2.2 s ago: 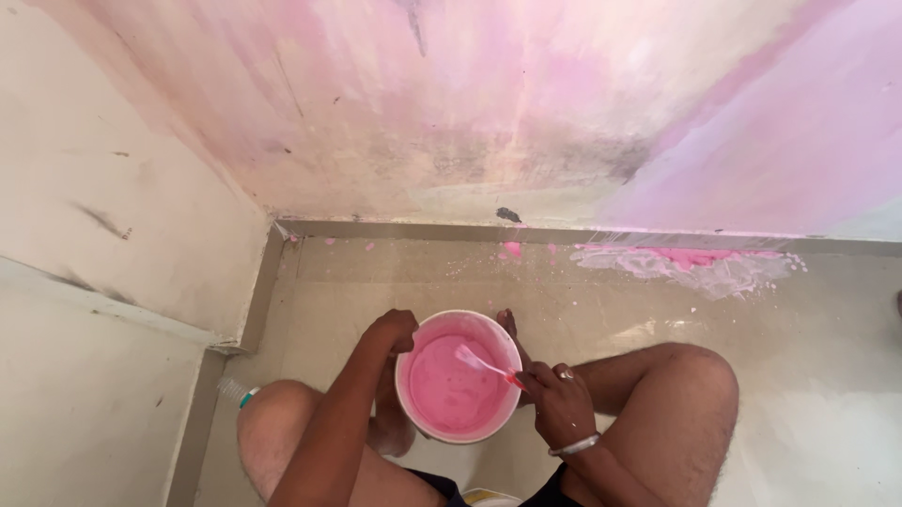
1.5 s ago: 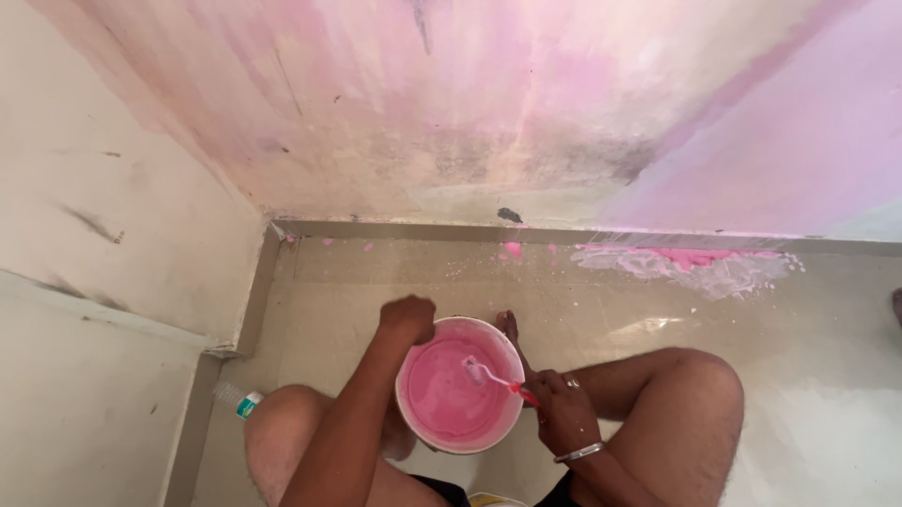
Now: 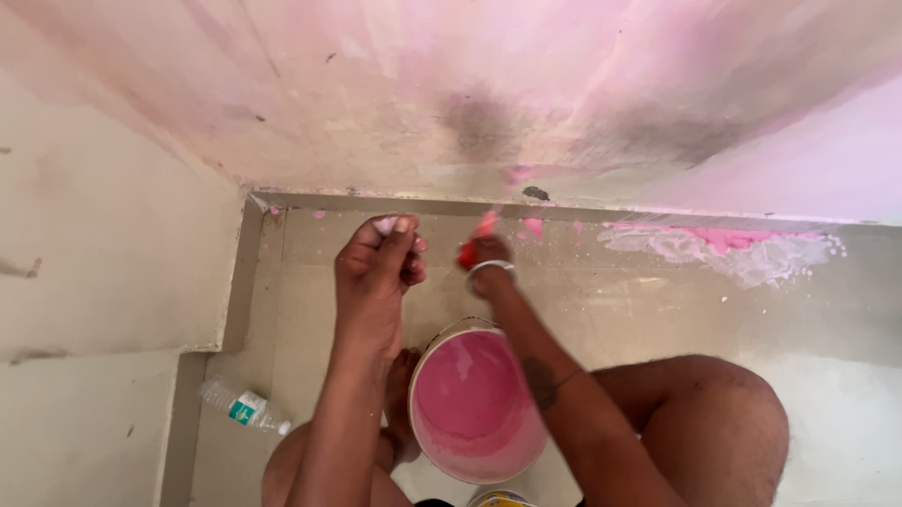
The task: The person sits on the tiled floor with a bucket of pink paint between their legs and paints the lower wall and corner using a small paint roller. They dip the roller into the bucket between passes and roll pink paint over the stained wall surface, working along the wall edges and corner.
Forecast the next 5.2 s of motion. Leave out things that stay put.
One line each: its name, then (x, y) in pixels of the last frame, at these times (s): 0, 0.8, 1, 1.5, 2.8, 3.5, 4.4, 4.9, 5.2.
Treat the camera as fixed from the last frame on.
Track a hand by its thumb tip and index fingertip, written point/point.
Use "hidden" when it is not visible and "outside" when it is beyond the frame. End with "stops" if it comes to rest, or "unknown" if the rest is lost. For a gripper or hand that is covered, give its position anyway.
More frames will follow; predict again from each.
small paint roller with red handle: (489, 218) (511, 212) (557, 221) (604, 228) (631, 210) (639, 204) (480, 217) (396, 213) (455, 217)
left hand: (406, 221)/(413, 227) (391, 219)/(398, 221) (393, 224)/(397, 227) (400, 229)/(405, 233) (445, 239)/(452, 244) (449, 245)/(455, 247) (320, 225)/(331, 227) (331, 240)/(343, 241) (327, 246)/(337, 251)
right hand: (477, 223)/(476, 224) (526, 239)/(530, 230) (566, 245)/(568, 237) (606, 253)/(610, 246) (608, 204)/(621, 210) (630, 199)/(622, 196) (463, 213)/(457, 221) (359, 229)/(360, 234) (435, 211)/(437, 216)

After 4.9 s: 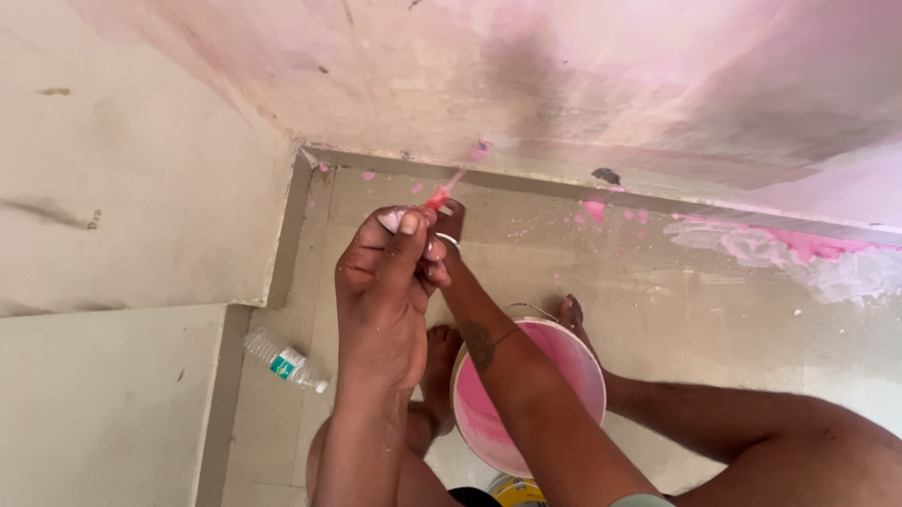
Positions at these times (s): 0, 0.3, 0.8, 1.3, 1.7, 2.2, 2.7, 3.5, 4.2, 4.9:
small paint roller with red handle: (454, 180) (516, 190) (471, 189) (580, 201) (643, 211) (690, 214) (598, 211) (624, 223) (692, 221) (723, 218)
left hand: (409, 219)/(421, 222) (404, 226)/(414, 232) (453, 221)/(463, 221) (451, 220)/(459, 225) (477, 215)/(486, 220) (503, 222)/(508, 226) (549, 225)/(551, 228) (556, 235)/(557, 241) (539, 248)/(544, 251) (522, 256)/(527, 261)
right hand: (413, 194)/(414, 199) (494, 182)/(496, 187) (444, 198)/(446, 201) (556, 194)/(559, 199) (625, 203)/(627, 209) (675, 208)/(672, 214) (572, 218)/(578, 222) (598, 231)/(620, 226) (667, 221)/(688, 223) (697, 219)/(714, 220)

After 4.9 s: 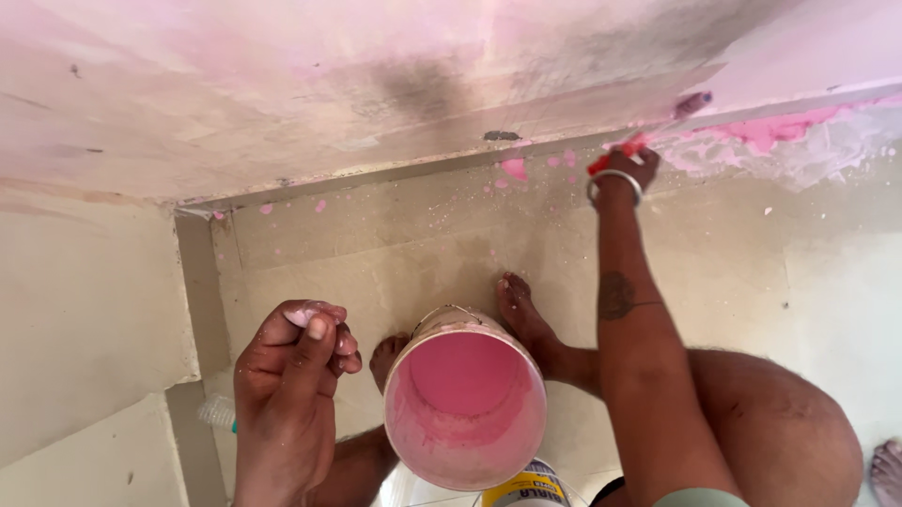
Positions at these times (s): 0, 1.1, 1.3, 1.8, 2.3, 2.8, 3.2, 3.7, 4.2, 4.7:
small paint roller with red handle: (648, 135) (541, 168) (513, 176) (644, 147) (586, 181) (521, 184) (504, 189) (472, 185) (550, 175) (613, 165)
left hand: (318, 322)/(329, 323) (353, 313)/(364, 312) (365, 308)/(377, 306) (333, 337)/(343, 333) (341, 351)/(354, 346) (203, 395)/(223, 388) (165, 434)/(183, 424) (202, 424)/(217, 411) (266, 407)/(281, 397) (266, 417)/(279, 408)
right hand: (621, 144)/(640, 139) (517, 171)/(538, 161) (488, 204)/(509, 188) (616, 164)/(636, 156) (565, 208)/(588, 190) (515, 218)/(524, 189) (500, 223)/(507, 193) (490, 226)/(483, 193) (570, 217)/(564, 184) (634, 208)/(631, 172)

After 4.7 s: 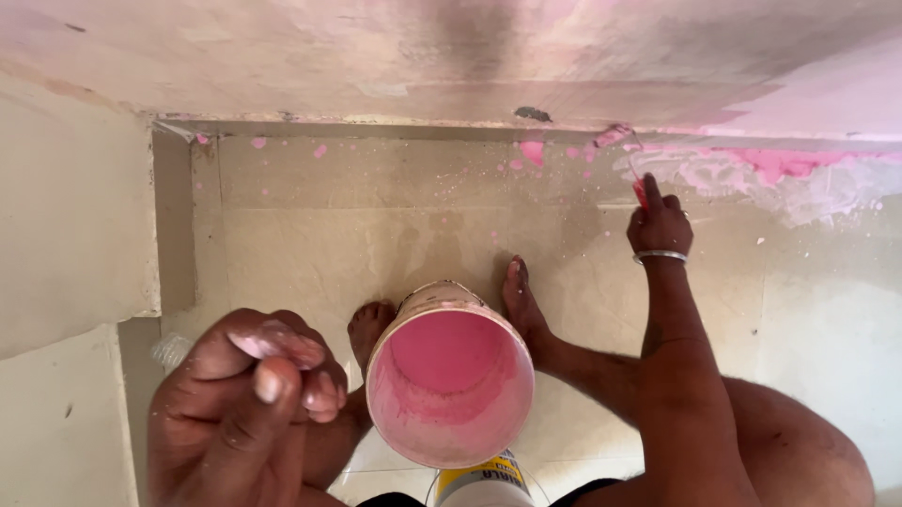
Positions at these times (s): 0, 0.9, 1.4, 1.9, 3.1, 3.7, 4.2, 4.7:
small paint roller with red handle: (630, 165) (520, 184) (284, 160) (291, 131) (286, 141) (443, 122) (461, 128) (385, 104)
left hand: (277, 371)/(293, 361) (652, 432)/(637, 432) (366, 329)/(359, 303) (433, 331)/(427, 309) (383, 311)/(370, 312) (393, 317)/(395, 311) (602, 491)/(632, 431) (626, 448)/(666, 400)
right hand: (641, 212)/(647, 175) (516, 196)/(523, 170) (321, 189)/(301, 155) (323, 155)/(308, 125) (342, 160)/(318, 128) (478, 154)/(464, 112) (493, 153)/(482, 121) (432, 120)/(405, 97)

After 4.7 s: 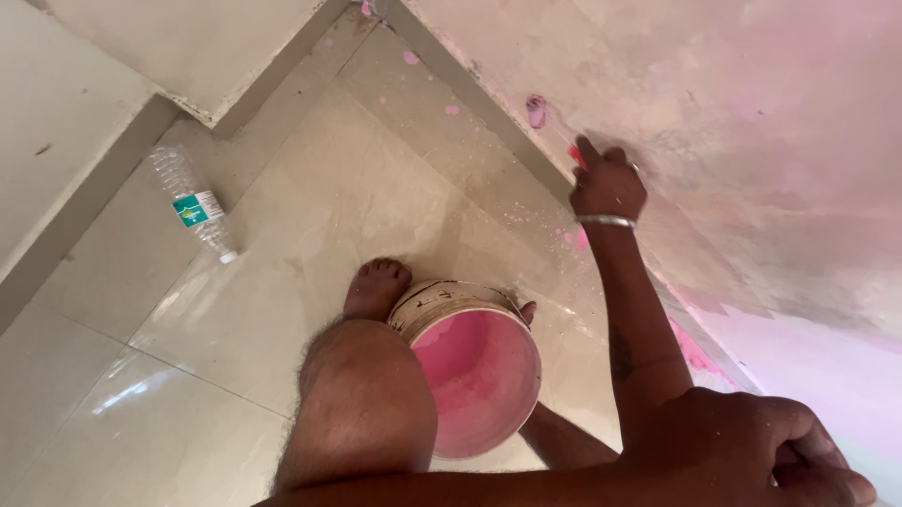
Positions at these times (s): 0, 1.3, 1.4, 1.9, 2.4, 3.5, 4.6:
small paint roller with red handle: (560, 134) (682, 245) (646, 208) (729, 279) (743, 310) (773, 355) (614, 235)
left hand: (847, 502)/(813, 483) (819, 500)/(776, 480) (812, 496)/(770, 478) outside/(767, 500) (742, 464)/(711, 454) (698, 476)/(676, 467) outside/(762, 501)
right hand: (582, 174)/(579, 143) (679, 288)/(696, 265) (647, 251)/(661, 225) (740, 324)/(754, 297) (741, 353)/(763, 326) (760, 391)/(785, 374) (611, 264)/(634, 266)

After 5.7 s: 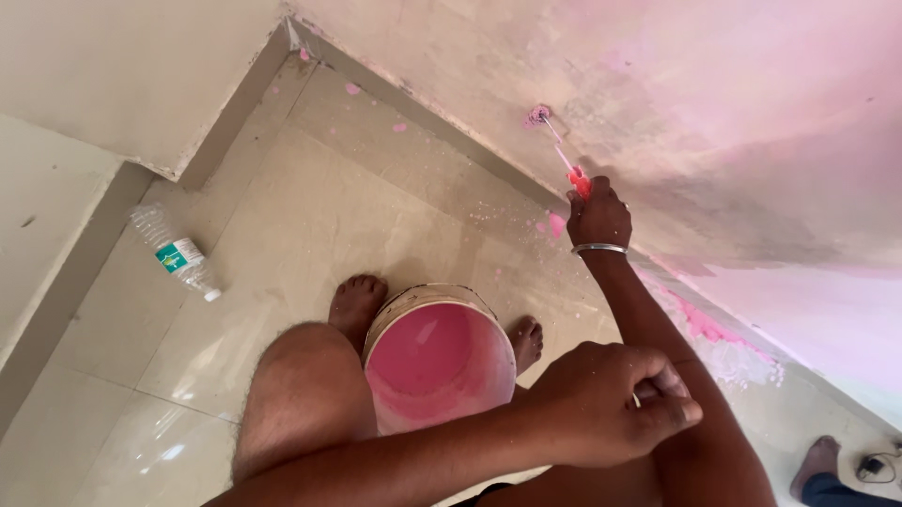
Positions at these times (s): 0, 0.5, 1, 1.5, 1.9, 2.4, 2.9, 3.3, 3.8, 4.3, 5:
small paint roller with red handle: (562, 155) (679, 169) (678, 180) (617, 122) (626, 178) (625, 176) (514, 76) (585, 151) (502, 117) (516, 123) (557, 111)
left hand: (695, 418)/(675, 411) (682, 376)/(654, 364) (658, 347)/(625, 341) (658, 363)/(633, 357) (645, 321)/(623, 316) (620, 280)/(607, 263) (621, 264)/(611, 266) (607, 252)/(600, 254) (657, 292)/(649, 289) (652, 278)/(634, 275) (645, 228)/(628, 227)
right hand: (574, 198)/(595, 197) (668, 214)/(685, 212) (676, 221)/(696, 217) (620, 176)/(644, 174) (628, 216)/(652, 213) (629, 211)/(657, 205) (523, 133)/(549, 123) (591, 195)/(620, 190) (517, 160)/(542, 154) (530, 162)/(555, 150) (566, 162)/(583, 160)

